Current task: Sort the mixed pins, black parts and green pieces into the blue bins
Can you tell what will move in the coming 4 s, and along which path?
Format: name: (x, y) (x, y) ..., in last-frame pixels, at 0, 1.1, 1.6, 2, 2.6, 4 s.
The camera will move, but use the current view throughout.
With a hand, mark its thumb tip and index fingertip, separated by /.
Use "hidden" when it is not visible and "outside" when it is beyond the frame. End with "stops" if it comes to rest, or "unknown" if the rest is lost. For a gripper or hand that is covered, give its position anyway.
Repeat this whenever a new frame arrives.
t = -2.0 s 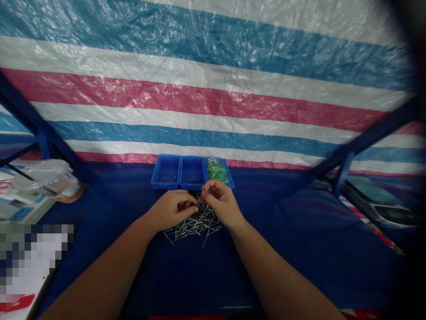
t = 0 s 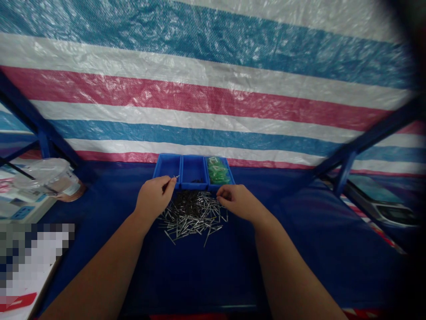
silver metal pin: hidden hidden (198, 197) (180, 176) (174, 178) hidden
left hand: (175, 179)/(167, 192) (173, 179)/(164, 192) (193, 202)/(193, 202) (181, 184)/(177, 190) (174, 180)/(167, 191) (175, 184)/(175, 184)
right hand: (220, 197)/(218, 197) (209, 202)/(207, 203) (200, 195)/(203, 197) (212, 192)/(212, 192) (223, 207)/(220, 206) (206, 199)/(206, 200)

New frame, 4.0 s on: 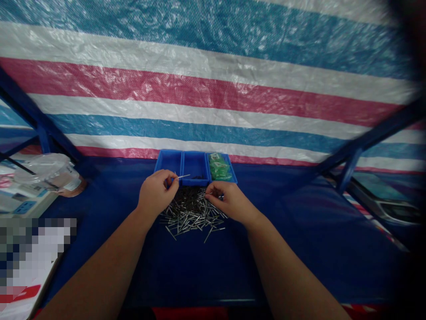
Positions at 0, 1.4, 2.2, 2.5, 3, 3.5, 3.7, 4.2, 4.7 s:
silver metal pin: hidden hidden hidden (198, 202) (175, 170) hidden hidden hidden hidden
silver metal pin: hidden hidden hidden hidden hidden (211, 187) (205, 191) (200, 199) (171, 172)
left hand: (176, 180)/(176, 181) (172, 176)/(169, 182) (194, 199)/(196, 198) (192, 205)/(196, 204) (173, 176)/(172, 178) (171, 177)/(169, 178) (188, 190)/(190, 187) (194, 199)/(194, 200) (168, 175)/(167, 175)
right hand: (208, 195)/(208, 197) (223, 200)/(219, 197) (212, 202)/(208, 203) (208, 199)/(205, 201) (208, 194)/(208, 194) (212, 190)/(211, 189) (208, 194)/(207, 193) (202, 199)/(206, 198) (224, 204)/(221, 200)

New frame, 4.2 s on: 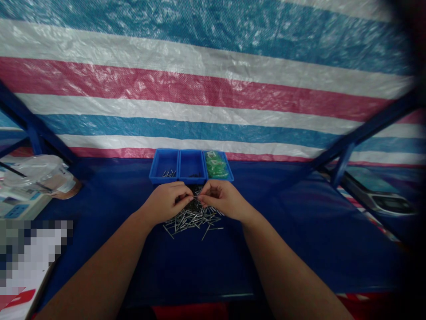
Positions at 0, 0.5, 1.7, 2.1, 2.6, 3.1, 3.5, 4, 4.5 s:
silver metal pin: (196, 197) (168, 171) hidden hidden hidden hidden hidden hidden hidden
silver metal pin: hidden hidden hidden hidden hidden (200, 199) (197, 198) (168, 170) hidden
left hand: (191, 197)/(191, 198) (164, 174)/(163, 174) (168, 177)/(168, 175) (170, 177)/(172, 176) (174, 180)/(176, 178) (192, 204)/(200, 197) (194, 199)/(196, 198) (165, 170)/(167, 169) (160, 172)/(160, 172)
right hand: (199, 197)/(203, 196) (221, 202)/(218, 198) (217, 197)/(214, 194) (217, 198)/(216, 196) (215, 198)/(215, 199) (204, 201)/(200, 201) (201, 201)/(198, 202) (203, 192)/(200, 192) (209, 184)/(204, 183)

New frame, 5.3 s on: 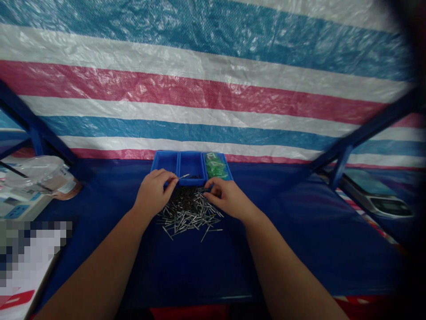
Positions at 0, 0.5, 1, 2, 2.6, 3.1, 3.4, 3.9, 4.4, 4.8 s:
silver metal pin: hidden hidden hidden (197, 197) (168, 176) hidden hidden hidden hidden hidden
silver metal pin: hidden hidden hidden hidden (199, 192) (199, 189) (196, 191) (173, 171) hidden hidden
left hand: (176, 180)/(177, 181) (162, 175)/(162, 177) (177, 181)/(178, 182) (194, 200)/(194, 201) (164, 175)/(164, 177) (181, 184)/(182, 182) (192, 196)/(192, 196) (170, 176)/(171, 177) (166, 176)/(165, 178) (166, 176)/(165, 177)
right hand: (205, 195)/(205, 190) (213, 198)/(211, 196) (213, 196)/(212, 197) (201, 199)/(203, 200) (202, 194)/(203, 196) (204, 189)/(203, 188) (202, 190)/(202, 188) (211, 192)/(209, 191) (211, 194)/(209, 195) (209, 194)/(208, 194)

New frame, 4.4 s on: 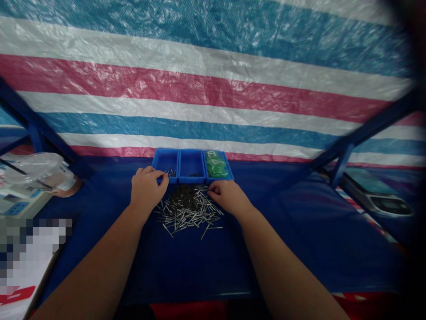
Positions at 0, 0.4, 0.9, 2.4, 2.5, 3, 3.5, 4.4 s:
left hand: (166, 174)/(165, 176) (166, 174)/(165, 176) (166, 175)/(166, 175) (189, 190)/(191, 186) (190, 190)/(191, 187) (189, 190)/(191, 189) stops
right hand: (211, 192)/(209, 193) (209, 192)/(208, 193) (210, 194)/(209, 195) (203, 193)/(204, 197) (202, 193)/(204, 197) (202, 193)/(204, 198) (200, 194)/(202, 198) (198, 193)/(199, 196)

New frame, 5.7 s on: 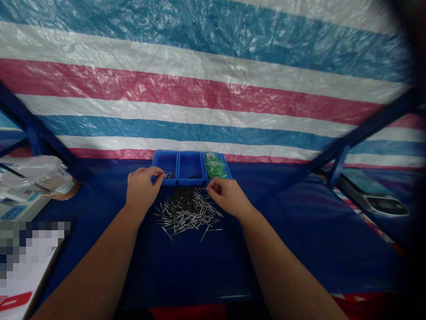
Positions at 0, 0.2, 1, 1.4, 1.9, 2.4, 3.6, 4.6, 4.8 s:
silver metal pin: hidden hidden hidden hidden (196, 198) (171, 172) hidden hidden hidden
left hand: (163, 174)/(164, 173) (163, 175)/(166, 174) (170, 179)/(172, 178) (174, 180)/(176, 177) (192, 200)/(195, 198) (166, 174)/(166, 173) (169, 177)/(169, 178) (168, 174)/(168, 174) (161, 172)/(159, 173)
right hand: (209, 189)/(209, 192) (210, 194)/(212, 198) (211, 199)/(208, 200) (211, 199)/(209, 199) (202, 202)/(198, 201) (210, 195)/(208, 196) (210, 203)/(207, 200) (205, 190)/(203, 185) (212, 187)/(210, 188)

